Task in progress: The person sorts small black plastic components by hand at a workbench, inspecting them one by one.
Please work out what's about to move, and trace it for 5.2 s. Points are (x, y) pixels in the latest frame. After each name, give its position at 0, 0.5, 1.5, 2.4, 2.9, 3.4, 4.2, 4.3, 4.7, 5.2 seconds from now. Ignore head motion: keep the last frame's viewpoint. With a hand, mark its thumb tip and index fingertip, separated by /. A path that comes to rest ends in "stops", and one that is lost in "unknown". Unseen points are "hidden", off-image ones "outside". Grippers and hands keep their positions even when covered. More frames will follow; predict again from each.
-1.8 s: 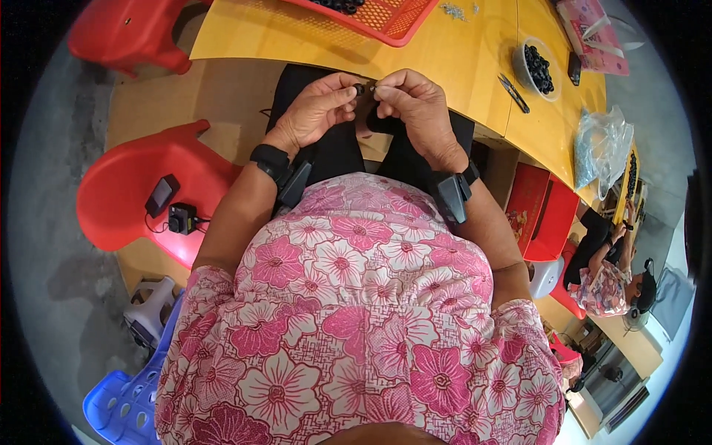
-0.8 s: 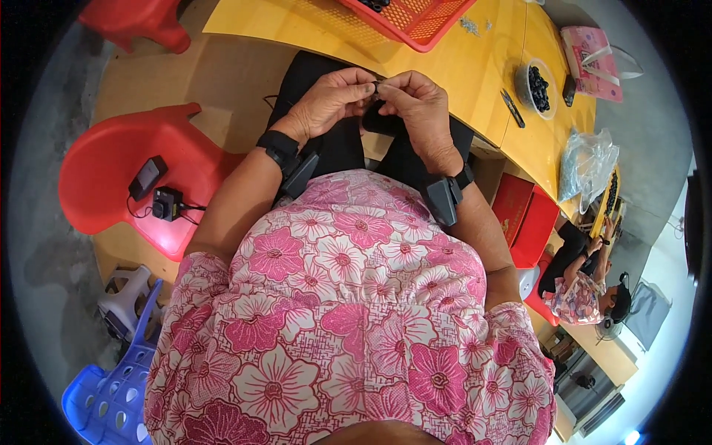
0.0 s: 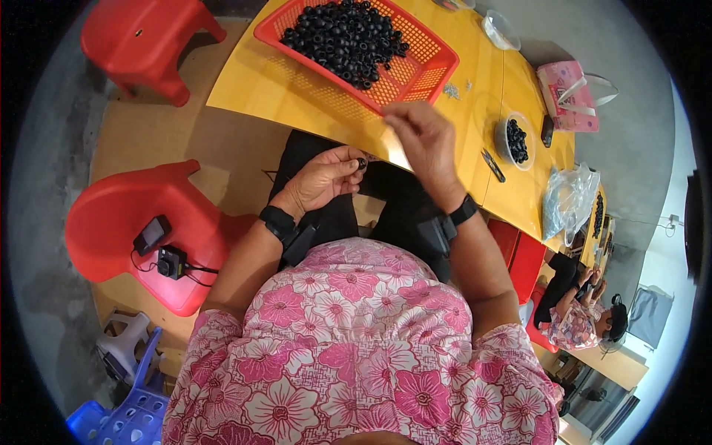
small black plastic socket: (362, 164) (362, 159) (352, 163) (401, 188) stops
left hand: (355, 161)/(363, 161) (354, 160)/(361, 159) (346, 162)/(350, 160) (391, 187)/(401, 186) (388, 185)/(400, 183) (392, 186)/(402, 182) (392, 189)/(395, 188) stops
right hand: (391, 119)/(392, 112) (388, 70)/(398, 67) (415, 154)/(411, 148) (422, 198)/(416, 180) (424, 188)/(415, 177) (421, 186)/(407, 181) (414, 189)/(406, 185) stops

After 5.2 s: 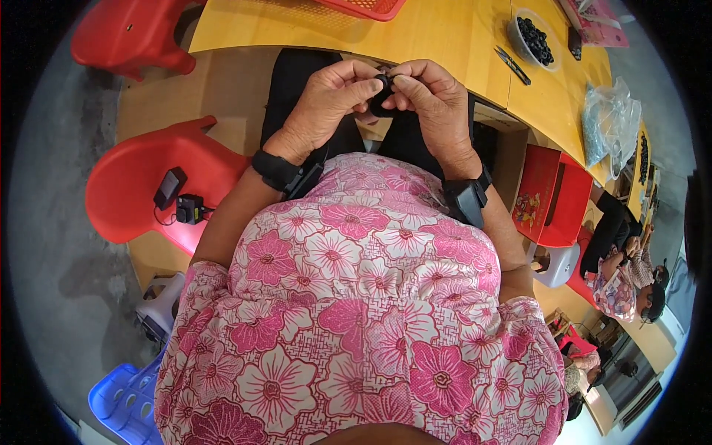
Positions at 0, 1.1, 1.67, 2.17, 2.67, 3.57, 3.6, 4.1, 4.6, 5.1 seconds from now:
small black plastic socket: (382, 79) (379, 78) (377, 80) (375, 77) (369, 74) (355, 79) (355, 80) (354, 84) (356, 84) (359, 91)
small black plastic cap: (392, 79) (388, 79) (387, 81) (385, 77) (379, 77) (362, 82) (362, 82) (361, 86) (362, 86) hidden
left hand: (375, 82)/(380, 82) (376, 82)/(380, 80) (377, 85)/(380, 81) (375, 83)/(379, 76) (367, 82)/(371, 73) (350, 89)/(352, 74) (350, 89)/(352, 75) (349, 93)/(351, 77) (354, 94)/(357, 76) (369, 102)/(373, 77)
right hand: (400, 79)/(394, 77) (396, 80)/(392, 75) (396, 82)/(391, 80) (396, 77)/(386, 78) (394, 75)/(379, 76) (376, 79)/(359, 92) (376, 79)/(359, 92) (373, 78)/(356, 94) (373, 79)/(365, 100) (364, 96)/(355, 85)

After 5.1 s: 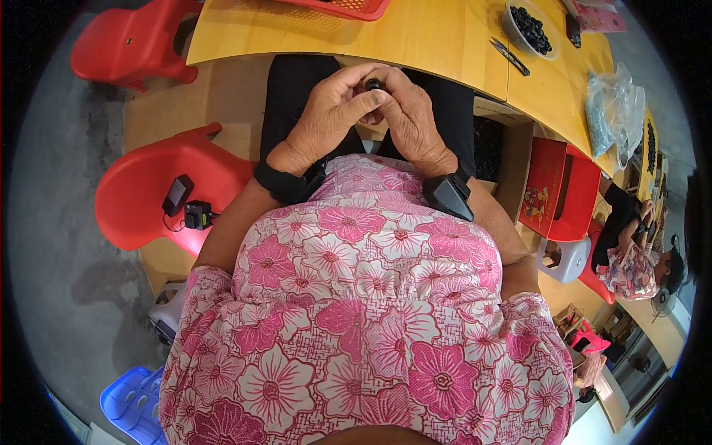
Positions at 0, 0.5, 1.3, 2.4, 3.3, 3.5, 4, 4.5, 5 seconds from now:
small black plastic socket: (373, 85) (374, 82) (379, 75) (374, 78) (365, 74) (368, 76) (369, 74) (375, 73) (380, 71)
small black plastic cap: hidden hidden (388, 76) (382, 78) (373, 74) (375, 75) (378, 73) (386, 70) (391, 68)
left hand: (383, 95)/(385, 72) (383, 94)/(383, 72) (374, 86)/(381, 67) (370, 85)/(373, 69) (365, 83)/(368, 68) (367, 82)/(371, 74) (363, 83)/(370, 72) (370, 79)/(377, 70) (372, 76)/(383, 67)
right hand: (378, 89)/(369, 80) (379, 88)/(370, 81) (401, 72)/(371, 80) (394, 70)/(382, 90) (387, 71)/(369, 84) (384, 71)/(374, 67) (381, 80)/(376, 67) (391, 75)/(385, 66) (395, 74)/(389, 63)

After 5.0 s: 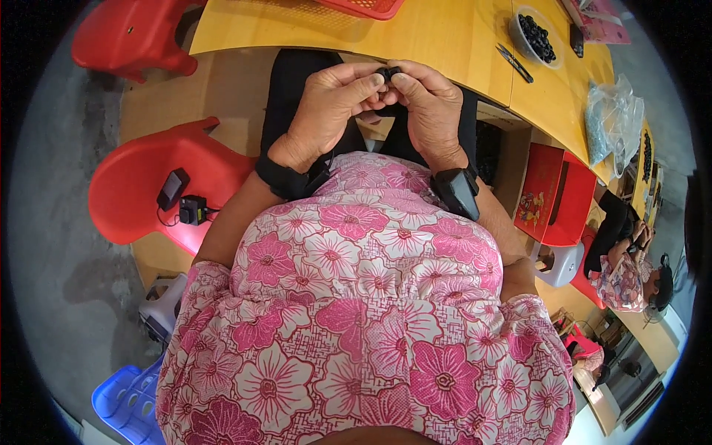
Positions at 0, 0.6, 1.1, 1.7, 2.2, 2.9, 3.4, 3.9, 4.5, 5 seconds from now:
small black plastic socket: (383, 73) (376, 76) (372, 79) (374, 78) (379, 76) (387, 75) (392, 73) (396, 75) (393, 75) (399, 68)
small black plastic cap: (394, 71) (386, 75) (380, 78) (384, 77) (387, 77) (397, 76) (400, 72) hidden hidden (406, 68)
left hand: (375, 78)/(385, 70) (368, 83)/(378, 74) (364, 87)/(373, 76) (366, 85)/(379, 77) (370, 84)/(380, 75) (384, 83)/(391, 69) (387, 81)/(395, 62) (394, 89)/(400, 62) (402, 85)/(404, 63) (400, 80)/(403, 57)
right hand: (397, 77)/(392, 66) (388, 83)/(386, 65) (384, 86)/(379, 68) (387, 83)/(384, 71) (394, 84)/(388, 68) (409, 72)/(390, 88) (412, 71)/(390, 77) (402, 82)/(390, 82) (396, 82)/(391, 71) (412, 68)/(395, 74)

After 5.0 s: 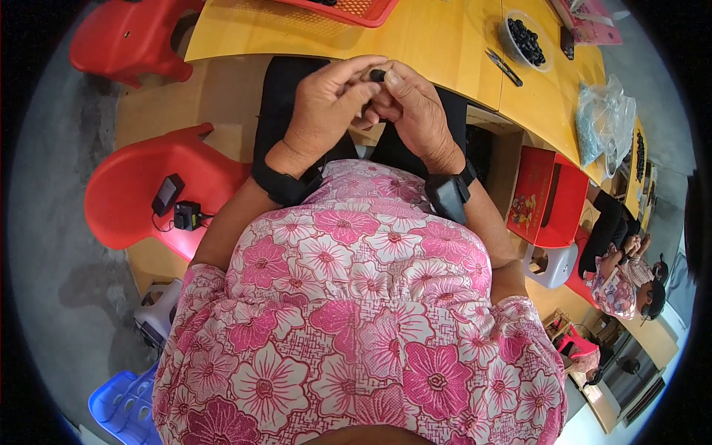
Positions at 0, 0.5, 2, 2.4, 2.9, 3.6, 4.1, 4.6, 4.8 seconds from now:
small black plastic socket: (376, 76) (371, 81) (367, 85) (367, 84) (368, 86) (367, 78) (361, 80) (352, 81) (348, 82)
small black plastic cap: (383, 76) (379, 81) (375, 85) hidden hidden (374, 78) (370, 78) (361, 80) (358, 81)
left hand: (376, 88)/(381, 65) (370, 89)/(372, 76) (364, 92)/(366, 77) (364, 92)/(367, 74) (377, 96)/(379, 82) (359, 86)/(364, 70) (359, 89)/(360, 79) (350, 90)/(355, 80) (347, 90)/(351, 82)
right hand: (389, 75)/(372, 82) (394, 74)/(375, 89) (386, 79)/(369, 91) (380, 82)/(365, 92) (373, 94)/(363, 87) (385, 72)/(369, 86) (382, 70)/(367, 89) (373, 73)/(354, 69) (371, 75)/(354, 70)

